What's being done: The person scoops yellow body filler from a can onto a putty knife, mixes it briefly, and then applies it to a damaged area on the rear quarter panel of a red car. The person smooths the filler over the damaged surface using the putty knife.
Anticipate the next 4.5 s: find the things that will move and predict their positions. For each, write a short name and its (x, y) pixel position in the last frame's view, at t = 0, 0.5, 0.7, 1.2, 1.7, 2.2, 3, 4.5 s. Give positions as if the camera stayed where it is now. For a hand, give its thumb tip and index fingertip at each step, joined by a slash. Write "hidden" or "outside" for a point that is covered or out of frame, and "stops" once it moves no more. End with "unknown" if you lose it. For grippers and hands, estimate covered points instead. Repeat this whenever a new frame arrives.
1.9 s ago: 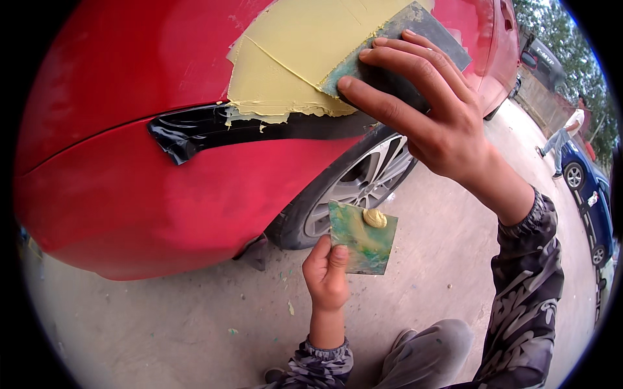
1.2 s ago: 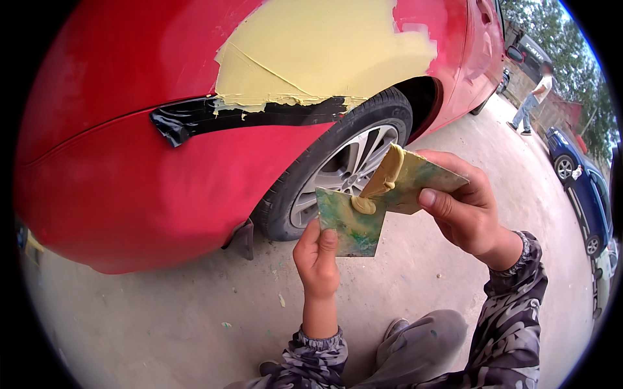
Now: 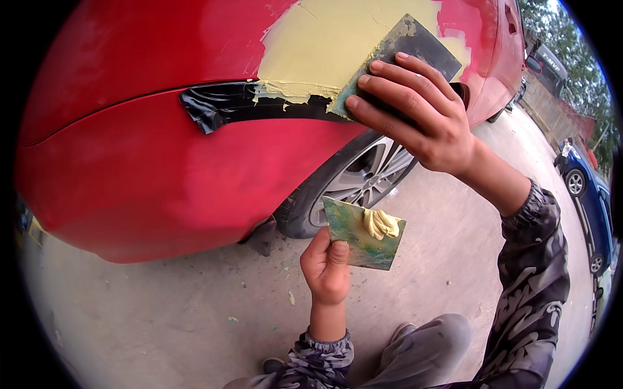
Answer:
large grey metal putty scraper: (401, 63) (447, 173) (432, 209) (423, 220) (467, 124) (478, 81) (490, 85) (479, 98)
green-stained square putty scraper: (363, 234) (374, 225) (381, 226) (386, 215) (384, 225) (406, 237) (395, 240) (402, 249)
left hand: (339, 243)/(344, 217) (353, 234)/(356, 214) (361, 235)/(364, 214) (379, 234)/(378, 220) (373, 231)/(372, 232) (394, 238)/(391, 240) (385, 240)/(382, 240) (392, 248)/(388, 249)
right hand: (389, 119)/(362, 99) (455, 190)/(441, 151) (436, 219)/(418, 202) (436, 215)/(426, 195) (477, 138)/(472, 112) (464, 97)/(457, 74) (480, 97)/(476, 74) (464, 108)/(466, 91)

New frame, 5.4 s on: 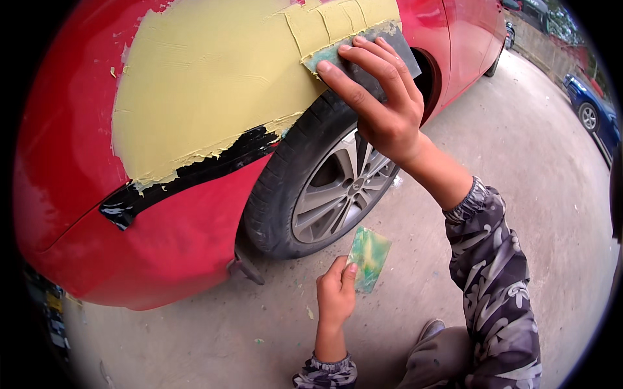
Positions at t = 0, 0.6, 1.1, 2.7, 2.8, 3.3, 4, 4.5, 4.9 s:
large grey metal putty scraper: (365, 63) (341, 102) (327, 118) (313, 89) (305, 86) (302, 94) (336, 121) (348, 169) (335, 125)
green-stained square putty scraper: (368, 260) (351, 258) (321, 269) (310, 269) (310, 268) (309, 266) (306, 269) (295, 270) (304, 273)
left hand: (353, 263)/(354, 264) (335, 264)/(338, 264) (302, 282)/(310, 274) (290, 283)/(293, 258) (292, 282)/(295, 257) (291, 280)/(292, 253) (288, 284)/(290, 257) (279, 285)/(282, 258) (285, 288)/(288, 262)
right hand: (350, 89)/(324, 68) (332, 132)/(302, 120) (319, 146)/(295, 134) (334, 88)/(310, 84) (323, 82)/(301, 82) (319, 88)/(297, 84) (350, 122)/(330, 111) (367, 175)/(341, 166) (341, 109)/(332, 105)

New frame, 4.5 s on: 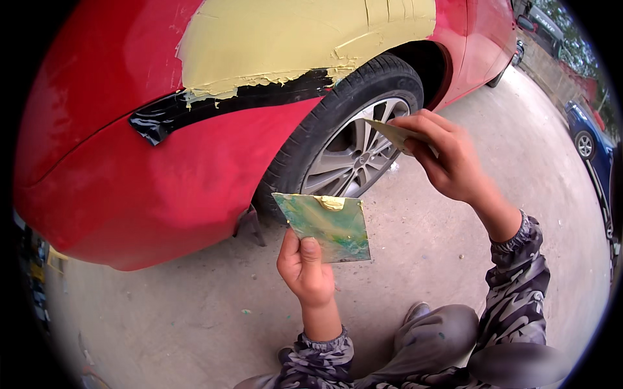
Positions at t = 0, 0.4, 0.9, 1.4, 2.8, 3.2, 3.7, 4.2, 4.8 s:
large grey metal putty scraper: (399, 136) (388, 94) (385, 91) (378, 92) (371, 144) (419, 185) (431, 186) (401, 215) (397, 64)
green-stained square putty scraper: (327, 228) (337, 231) (341, 233) (343, 230) (353, 246) (328, 232) (358, 222) (347, 212) (335, 216)
left hand: (309, 241)/(313, 213) (316, 245)/(320, 218) (320, 246)/(321, 216) (324, 243)/(323, 213) (331, 258)/(328, 226) (308, 243)/(306, 215) (338, 231)/(341, 212) (340, 234)/(340, 220) (321, 225)/(328, 226)
right hand: (415, 146)/(395, 131) (399, 81)/(388, 75) (394, 77)/(384, 67) (389, 75)/(377, 71) (381, 131)/(368, 129) (422, 174)/(417, 170) (439, 188)/(426, 174) (416, 203)/(405, 197) (404, 82)/(392, 53)

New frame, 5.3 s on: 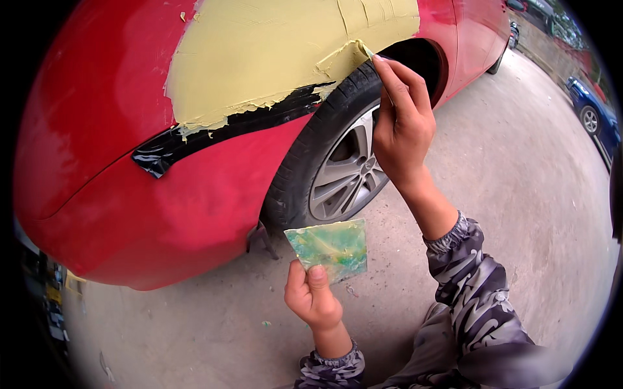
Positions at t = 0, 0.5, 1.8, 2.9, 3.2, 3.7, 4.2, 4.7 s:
large grey metal putty scraper: (370, 54) (342, 69) (311, 124) (395, 91) (342, 97) (390, 95) (407, 144) (395, 10)
green-stained square putty scraper: (332, 250) (326, 265) (301, 268) (308, 237) (242, 297) (222, 283) (312, 194) (304, 235)
left hand: (312, 265)/(318, 255) (308, 282)/(309, 261) (287, 283)/(286, 253) (293, 240)/(295, 242) (223, 296)/(234, 296) (198, 283)/(214, 271) (279, 197)/(298, 211) (275, 233)/(290, 243)
right hand: (384, 93)/(368, 63) (357, 103)/(340, 65) (339, 152)/(314, 126) (402, 105)/(404, 78) (353, 127)/(356, 83) (389, 105)/(390, 74) (429, 129)/(414, 110) (408, 26)/outside

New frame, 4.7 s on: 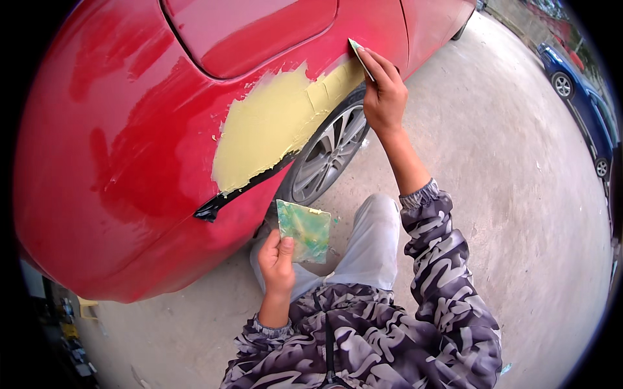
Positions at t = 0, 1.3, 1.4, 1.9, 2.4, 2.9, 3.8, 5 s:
large grey metal putty scraper: (361, 59) (353, 176) (379, 129) (345, 85) (344, 181) (351, 70) (367, 107) (330, 218)
green-stained square putty scraper: (304, 231) (300, 216) (296, 223) (291, 225) (300, 202) (277, 225) (276, 225) (289, 215)
left hand: (288, 234)/(295, 237) (281, 222)/(292, 225) (280, 227)/(291, 229) (276, 231)/(283, 216) (283, 205)/(291, 201) (264, 230)/(269, 216) (265, 230)/(269, 215) (276, 221)/(282, 214)
right hand: (371, 71)/(361, 51) (365, 169)/(355, 157) (383, 130)/(377, 115) (356, 106)/(345, 77) (354, 175)/(337, 160) (356, 94)/(353, 65) (371, 117)/(370, 98) (336, 219)/(327, 204)

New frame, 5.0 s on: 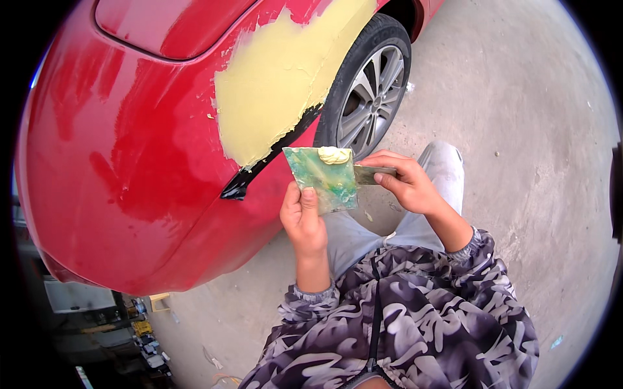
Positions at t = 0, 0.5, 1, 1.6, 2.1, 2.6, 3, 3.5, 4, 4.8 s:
large grey metal putty scraper: (372, 175) (391, 171) (395, 122) (391, 5) (387, 10) (374, 62) (389, 16) (310, 110) (391, 21) (347, 100)
green-stained square putty scraper: (323, 178) (334, 172) (336, 179) (345, 215) (346, 215) (355, 212) (349, 211) (352, 213) (341, 214) (346, 217)
left hand: (308, 187)/(316, 179) (327, 189)/(327, 178) (325, 185)/(326, 181) (334, 218)/(337, 216) (334, 218)/(338, 216) (342, 216)/(344, 216) (337, 216)/(340, 215) (339, 217)/(340, 217) (330, 219)/(333, 217) (335, 221)/(336, 219)
right hand: (379, 176)/(365, 160) (401, 160)/(394, 145) (402, 115)/(394, 102) (396, 19)/outside (394, 21)/outside (377, 72)/(367, 45) (393, 25)/(387, 2) (343, 121)/(320, 100) (396, 23)/(389, 2) (355, 107)/(339, 85)

